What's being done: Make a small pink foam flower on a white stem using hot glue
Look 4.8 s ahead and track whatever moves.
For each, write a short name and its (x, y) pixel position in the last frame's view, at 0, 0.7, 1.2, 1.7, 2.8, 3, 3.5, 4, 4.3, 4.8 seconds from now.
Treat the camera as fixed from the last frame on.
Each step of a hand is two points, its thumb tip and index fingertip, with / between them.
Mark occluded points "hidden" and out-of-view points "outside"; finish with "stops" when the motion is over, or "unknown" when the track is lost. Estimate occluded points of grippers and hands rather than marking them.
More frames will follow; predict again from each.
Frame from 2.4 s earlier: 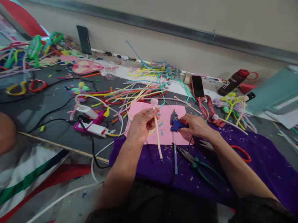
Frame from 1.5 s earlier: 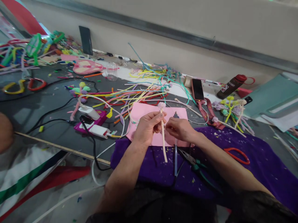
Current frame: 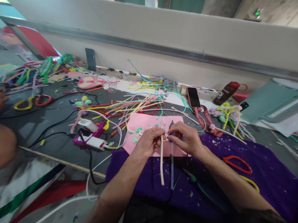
white stem with pink foam flower: (162, 154) (158, 154) (157, 154) (156, 155) (155, 158) (155, 156) (155, 155) (156, 147) (156, 143) (155, 143)
left hand: (165, 130)/(164, 135) (168, 133)/(170, 137) (166, 131)/(169, 136) (172, 139)/(172, 144) (171, 141)/(170, 149) (171, 140)/(170, 148) (172, 139)/(173, 145) (162, 128)/(164, 131) (159, 127)/(161, 128) (159, 126)/(160, 127)
right hand: (170, 137)/(169, 135) (181, 130)/(180, 131) (174, 135)/(173, 136) (181, 133)/(179, 134) (179, 137)/(176, 138) (181, 135)/(176, 135) (183, 141)/(176, 126) (183, 130)/(178, 124) (181, 135)/(181, 131) (182, 137)/(181, 132)

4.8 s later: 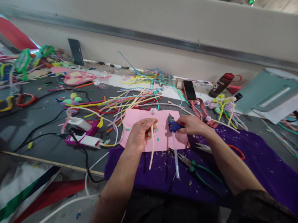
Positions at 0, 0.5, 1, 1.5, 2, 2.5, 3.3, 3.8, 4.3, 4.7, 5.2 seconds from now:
blue hot glue gun: (174, 125) (192, 108) (189, 119) (186, 118) (183, 119) (183, 120) (179, 121) (179, 122) (179, 122) stops
right hand: (179, 130)/(178, 126) (192, 114)/(185, 111) (196, 132)/(184, 129) (192, 129)/(183, 133) (187, 130)/(182, 131) (185, 130)/(186, 136) (183, 132)/(181, 134) (182, 133)/(182, 135) (182, 133)/(182, 135) (182, 132)/(183, 135) (183, 133)/(182, 126)

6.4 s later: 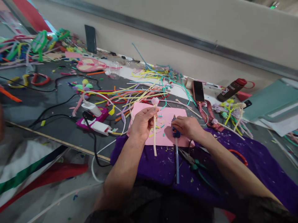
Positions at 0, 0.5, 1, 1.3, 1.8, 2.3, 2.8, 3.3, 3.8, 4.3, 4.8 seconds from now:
white stem with pink foam flower: (155, 126) (152, 125) (152, 126) (155, 128) (163, 134) (168, 135) (167, 138) (165, 136) (166, 141) (168, 140) (169, 141)
left hand: (158, 110)/(158, 112) (154, 108)/(155, 110) (154, 109)/(155, 111) (158, 111)/(159, 113) (169, 116)/(168, 119) (174, 119)/(171, 123) (175, 120)/(171, 124) (172, 118)/(168, 124) (174, 122)/(171, 127) stops
right hand: (174, 125)/(172, 125) (161, 120)/(162, 120) (159, 117)/(160, 118) (169, 113)/(169, 113) (178, 120)/(177, 118) (175, 122)/(174, 121) (177, 120)/(177, 122) (184, 113)/(183, 116) (177, 124)/(175, 121) (179, 122)/(179, 123) (178, 123)/(178, 124)

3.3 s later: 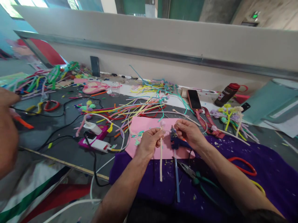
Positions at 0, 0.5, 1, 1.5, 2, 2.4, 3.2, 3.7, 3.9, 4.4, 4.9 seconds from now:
white stem with pink foam flower: (161, 150) (162, 156) (164, 154) (165, 155) (160, 158) (158, 160) (160, 162) (159, 162) stops
left hand: (166, 131)/(164, 137) (169, 135)/(167, 140) (169, 133)/(167, 138) (170, 133)/(167, 140) (170, 136)/(172, 141) (174, 142)/(173, 147) (173, 145)/(172, 151) (173, 144)/(171, 151) (173, 145)/(171, 151) (173, 145)/(172, 151) (173, 145)/(173, 151)
right hand: (177, 125)/(177, 128) (171, 137)/(170, 134) (173, 134)/(173, 135) (172, 135)/(173, 137) (183, 130)/(182, 131) (183, 134)/(181, 135) (185, 130)/(186, 129) (181, 137)/(181, 137) (181, 139)/(180, 139) (180, 139)/(177, 140) (180, 139)/(176, 141)

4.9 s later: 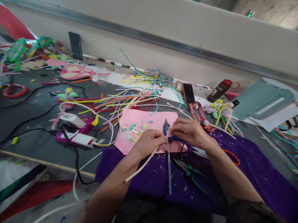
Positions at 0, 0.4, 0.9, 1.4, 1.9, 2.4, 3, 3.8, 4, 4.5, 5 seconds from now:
white stem with pink foam flower: (149, 158) (149, 154) (147, 156) (147, 155) (147, 152) (149, 149) (156, 140) (165, 136) (164, 137) (170, 145) (177, 142)
left hand: (167, 140)/(167, 145) (166, 136)/(167, 141) (170, 141)/(168, 148) (168, 138)/(168, 146) (166, 136)/(167, 142) (165, 131)/(168, 136) (159, 125)/(163, 125) (155, 125)/(150, 118) (155, 125)/(151, 123) (148, 121)/(149, 121) (154, 124)/(154, 122)
right hand: (174, 133)/(171, 136) (182, 123)/(177, 119) (173, 145)/(165, 130) (172, 142)/(166, 133) (174, 138)/(167, 124) (178, 122)/(172, 119) (166, 133)/(162, 134) (162, 135)/(162, 138) (162, 135)/(162, 138) (166, 134)/(166, 137) (172, 128)/(172, 131)

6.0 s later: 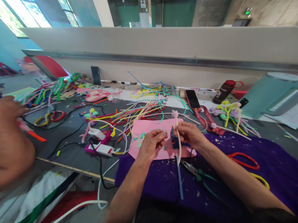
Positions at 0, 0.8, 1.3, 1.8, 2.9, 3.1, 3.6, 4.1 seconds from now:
white stem with pink foam flower: (179, 137) (172, 142) (168, 141) (168, 141) (168, 146) (167, 148) stops
left hand: (166, 133)/(166, 134) (168, 133)/(166, 135) (165, 131)/(166, 134) (168, 132)/(166, 135) (168, 134)/(168, 139) (168, 134)/(167, 139) (168, 135)/(167, 141) (168, 135)/(167, 138)
right hand: (177, 128)/(177, 131) (170, 135)/(169, 132) (169, 137)/(170, 135) (169, 135)/(170, 135) (171, 136)/(170, 134) (173, 134)/(171, 132) (173, 134)/(174, 135) (172, 131)/(171, 134)

